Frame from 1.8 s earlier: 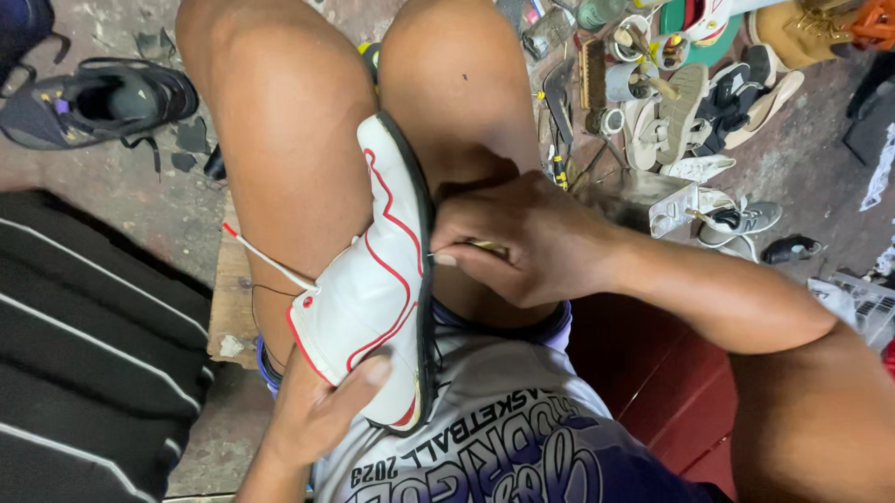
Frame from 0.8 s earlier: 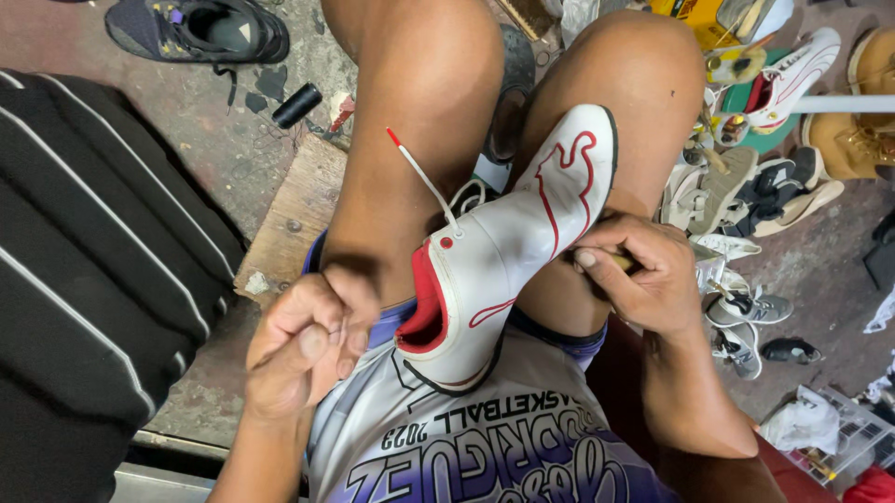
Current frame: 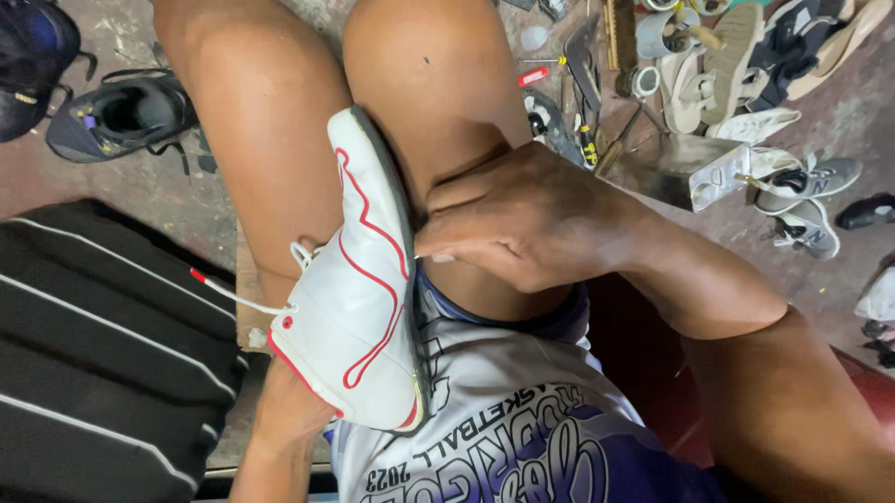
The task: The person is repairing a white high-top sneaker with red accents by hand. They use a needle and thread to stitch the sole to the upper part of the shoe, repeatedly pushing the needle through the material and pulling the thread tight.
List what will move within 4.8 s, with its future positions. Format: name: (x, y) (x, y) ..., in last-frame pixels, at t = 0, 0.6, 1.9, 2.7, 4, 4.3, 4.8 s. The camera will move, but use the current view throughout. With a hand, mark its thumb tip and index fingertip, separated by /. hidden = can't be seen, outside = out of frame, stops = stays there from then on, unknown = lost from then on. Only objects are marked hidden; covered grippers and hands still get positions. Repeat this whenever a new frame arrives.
white sneaker with red accents: (357, 286) (358, 284) (363, 271) (363, 271) (374, 234) (367, 254) (354, 311)
stitching awl with yellowish handle: hidden hidden hidden hidden hidden (429, 290) (437, 266)
black thread: hidden hidden (445, 253) (480, 290) (476, 209) (512, 185) (505, 199)
left hand: (364, 351)/(356, 300) (365, 347)/(350, 280) (261, 367)/(231, 358) (344, 321)/(318, 271) (455, 296)/(355, 179) (366, 324)/(327, 276) (335, 325)/(294, 306)
right hand: (441, 265)/(431, 251) (436, 252)/(424, 243) (481, 279)/(529, 234) (470, 289)/(469, 276) (613, 208)/(591, 149) (466, 271)/(433, 232) (377, 328)/(398, 201)

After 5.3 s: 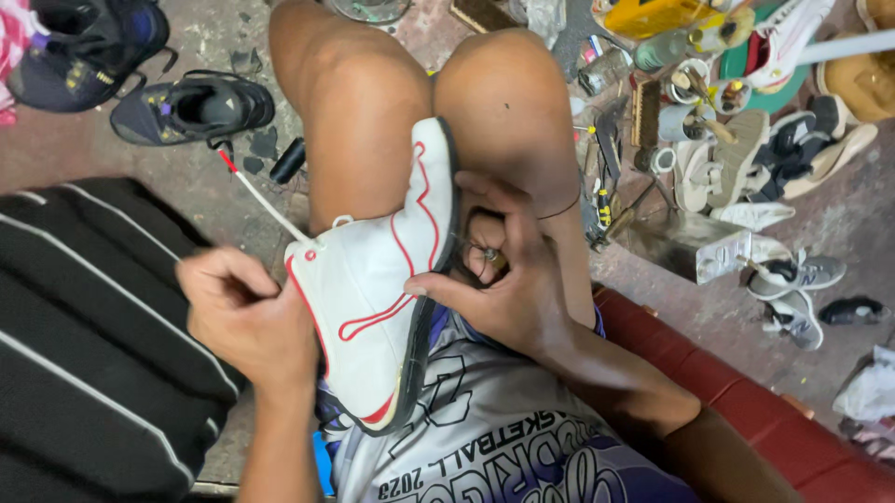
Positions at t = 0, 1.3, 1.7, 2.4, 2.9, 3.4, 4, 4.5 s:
white sneaker with red accents: (383, 279) (393, 274) (442, 261) (471, 259) (435, 262) (402, 264) (412, 251) (406, 268)
stitching awl with yellowish handle: (489, 256) (491, 249) (550, 244) (570, 245) (535, 255) (501, 246) (497, 243) (492, 257)
black thread: (557, 212) (551, 193) (541, 217) (522, 260) (574, 202) (566, 196) (561, 200) (566, 213)
left hand: (302, 261)/(270, 276) (309, 319)/(328, 323) (373, 349)/(341, 308) (418, 354)/(379, 291) (399, 321)/(400, 312) (283, 350)/(273, 402) (301, 339)/(284, 373) (283, 381)/(284, 388)
right hand: (413, 288)/(466, 180) (433, 286)/(472, 167) (488, 254)/(541, 157) (520, 238)/(568, 167) (481, 256)/(518, 183) (433, 268)/(471, 178) (429, 270)/(472, 165) (425, 283)/(467, 185)

